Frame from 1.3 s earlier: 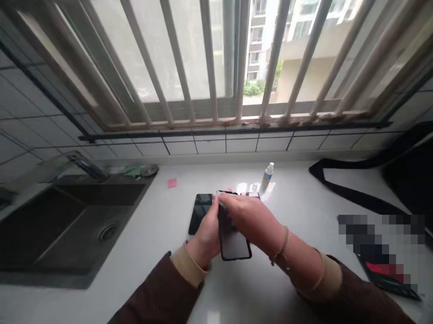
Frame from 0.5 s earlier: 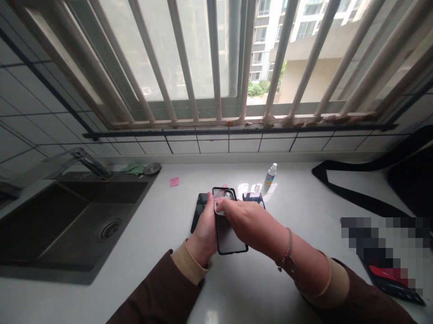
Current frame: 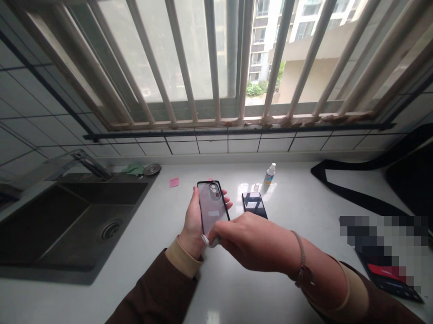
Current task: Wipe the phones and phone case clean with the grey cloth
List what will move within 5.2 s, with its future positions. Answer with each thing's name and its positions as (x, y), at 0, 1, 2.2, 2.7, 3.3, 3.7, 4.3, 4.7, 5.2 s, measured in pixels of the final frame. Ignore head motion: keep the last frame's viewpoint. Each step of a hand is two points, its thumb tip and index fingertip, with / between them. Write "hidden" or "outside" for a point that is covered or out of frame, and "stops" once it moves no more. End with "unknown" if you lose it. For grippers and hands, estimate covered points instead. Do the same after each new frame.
translucent phone case with black rim: (214, 209) (230, 226) (225, 220) (217, 213) (228, 223) (224, 220) (228, 224) (223, 220) (211, 210)
grey cloth: (209, 240) (220, 205) (219, 213) (224, 233) (224, 200) (224, 212) (225, 199) (224, 210) (224, 224)
left hand: (198, 186)/(214, 183) (216, 193)/(235, 194) (211, 190)/(230, 196) (203, 189)/(225, 195) (217, 190)/(236, 193) (212, 189)/(229, 196) (217, 191)/(236, 194) (209, 188)/(227, 197) (193, 188)/(213, 191)
right hand: (224, 241)/(212, 242) (229, 208)/(219, 210) (231, 217)/(218, 216) (234, 228)/(225, 235) (232, 207)/(223, 205) (237, 215)/(229, 216) (233, 205)/(226, 203) (234, 214)/(229, 222) (238, 230)/(229, 234)

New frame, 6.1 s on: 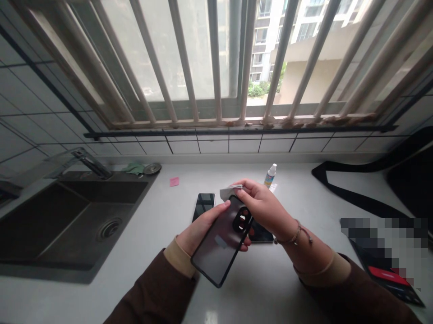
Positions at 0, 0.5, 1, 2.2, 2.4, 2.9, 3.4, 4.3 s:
translucent phone case with black rim: (223, 240) (217, 226) (223, 222) (199, 204) (195, 202) (194, 201) (202, 205) (226, 234)
grey cloth: (229, 192) (232, 187) (233, 186) (224, 204) (225, 203) (224, 209) (234, 194) (221, 194)
left hand: (230, 202)/(251, 220) (218, 190)/(238, 200) (218, 193)/(232, 196) (172, 186)/(186, 183) (172, 189)/(181, 181) (184, 195)/(175, 181) (180, 188)/(193, 181) (221, 193)/(243, 211)
right hand: (236, 190)/(230, 191) (237, 190)/(232, 186) (238, 190)/(231, 185) (223, 201)/(217, 200) (224, 201)/(219, 198) (222, 205)/(215, 203) (238, 191)/(230, 188) (235, 199)/(221, 196)

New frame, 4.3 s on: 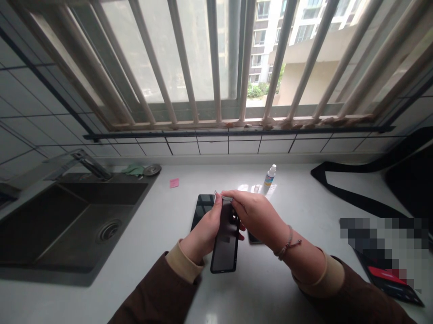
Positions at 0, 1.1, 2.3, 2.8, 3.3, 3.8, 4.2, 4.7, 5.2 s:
translucent phone case with black rim: (226, 235) (229, 227) (207, 206) (227, 228) (210, 212) (221, 222) (227, 230) (218, 218) (217, 226)
grey cloth: (221, 195) (226, 190) (238, 189) (225, 195) (216, 221) (240, 191) (219, 204) (228, 212) (211, 214)
left hand: (221, 194)/(243, 212) (224, 193)/(229, 194) (182, 188)/(205, 184) (214, 190)/(235, 193) (195, 188)/(214, 190) (208, 189)/(228, 197) (214, 192)/(231, 191) (203, 189)/(221, 189) (204, 190)/(221, 190)
right hand: (235, 200)/(221, 197) (238, 196)/(224, 188) (245, 189)/(237, 186) (233, 203)/(222, 196) (222, 234)/(219, 242) (242, 182)/(235, 185) (227, 210)/(215, 203) (233, 206)/(223, 204) (222, 220)/(207, 215)

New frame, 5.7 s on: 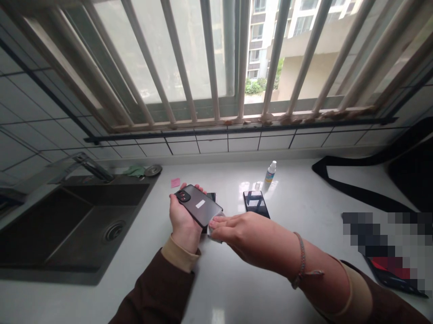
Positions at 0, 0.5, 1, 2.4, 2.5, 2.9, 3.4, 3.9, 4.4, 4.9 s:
translucent phone case with black rim: (199, 205) (193, 203) (190, 203) (224, 234) (224, 230) (203, 209) (217, 207) (232, 243) (228, 244) (221, 218)
grey cloth: (215, 226) (225, 205) (215, 211) (224, 195) (222, 196) (210, 219) (207, 217) (258, 191) (243, 208) (237, 216)
left hand: (172, 197)/(187, 186) (155, 196)/(174, 182) (153, 201)/(170, 183) (215, 192)/(217, 191) (209, 190)/(211, 190) (182, 185)/(187, 189) (196, 186)/(208, 193) (225, 195)/(249, 213) (230, 199)/(246, 212) (207, 187)/(217, 187)
right hand: (225, 235)/(216, 243) (226, 200)/(215, 196) (221, 217)/(209, 209) (232, 199)/(219, 193) (231, 201)/(217, 194) (220, 221)/(205, 215) (213, 234)/(201, 231) (262, 193)/(254, 187) (249, 212)/(239, 206) (242, 215)/(233, 210)

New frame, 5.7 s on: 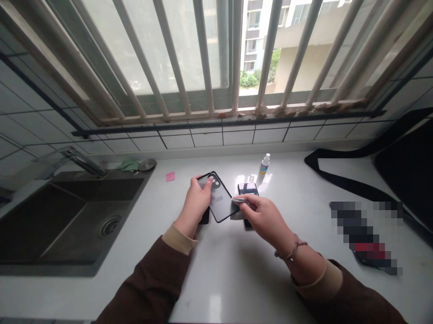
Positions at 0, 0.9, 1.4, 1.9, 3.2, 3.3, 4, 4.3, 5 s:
translucent phone case with black rim: (218, 197) (232, 206) (223, 188) stops
grey cloth: (237, 207) (254, 201) (253, 202) (255, 229) (256, 237) (257, 236) (234, 239) (238, 231) (245, 193)
black smartphone: (248, 193) (248, 193) (248, 193) (248, 193) (260, 202) (261, 203) (215, 191) (218, 197) (243, 227)
left hand: (211, 179)/(204, 177) (224, 185)/(224, 187) (232, 180)/(232, 181) (244, 179)/(241, 182) (267, 196)/(271, 193) (270, 202)/(272, 200) (206, 180)/(221, 177) (209, 186)/(227, 184) (238, 203)/(261, 220)
right hand: (240, 203)/(233, 202) (254, 195)/(253, 202) (254, 200)/(255, 206) (259, 231)/(260, 238) (262, 240)/(262, 245) (263, 241)/(261, 244) (241, 241)/(237, 245) (242, 234)/(237, 237) (254, 203)/(243, 189)

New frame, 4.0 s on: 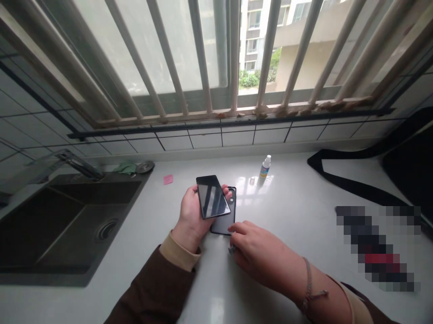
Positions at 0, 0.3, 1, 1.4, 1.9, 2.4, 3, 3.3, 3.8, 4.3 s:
grey cloth: (232, 248) (237, 239) (243, 199) (227, 220) (239, 226) (237, 206) (244, 217) (254, 193) (227, 224) (268, 189)
black smartphone: (212, 196) (214, 201) (240, 234) (226, 214) (221, 213) (232, 236) (224, 221) (229, 231) (219, 216) (226, 221)
left hand: (203, 184)/(219, 181) (206, 191)/(225, 189) (236, 209)/(261, 228) (220, 198)/(243, 209) (214, 195)/(237, 202) (227, 202)/(256, 222) (220, 195)/(241, 206) (227, 201)/(254, 224) (214, 195)/(234, 199) (222, 198)/(245, 206)
right hand: (240, 250)/(236, 255) (241, 242)/(236, 246) (254, 209)/(242, 195) (239, 231)/(220, 221) (249, 225)/(234, 212) (247, 213)/(232, 203) (253, 218)/(240, 204) (260, 203)/(250, 189) (240, 233)/(219, 228) (272, 190)/(266, 180)

